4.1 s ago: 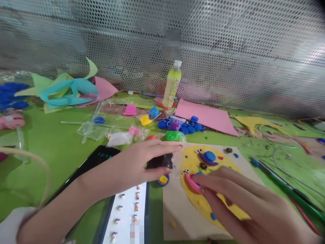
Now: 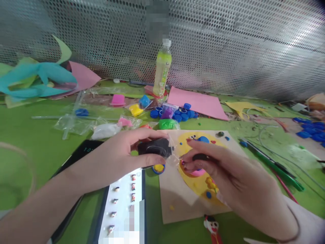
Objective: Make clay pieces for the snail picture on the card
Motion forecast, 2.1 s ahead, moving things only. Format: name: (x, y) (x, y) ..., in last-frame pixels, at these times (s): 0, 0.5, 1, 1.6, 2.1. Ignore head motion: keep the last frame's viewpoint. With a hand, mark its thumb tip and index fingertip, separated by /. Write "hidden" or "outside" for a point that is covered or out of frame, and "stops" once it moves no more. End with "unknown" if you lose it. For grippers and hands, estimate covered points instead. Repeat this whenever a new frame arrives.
plastic bag of black clay: (155, 148) (160, 152) (171, 161) (171, 160) (133, 128)
left hand: (164, 157)/(171, 135) (168, 162)/(176, 142) (174, 167)/(184, 148) (176, 165)/(182, 145) (142, 130)/(141, 116)
right hand: (202, 159)/(187, 145) (188, 160)/(180, 158) (186, 159)/(180, 162) (189, 157)/(180, 164) (262, 118)/(244, 120)

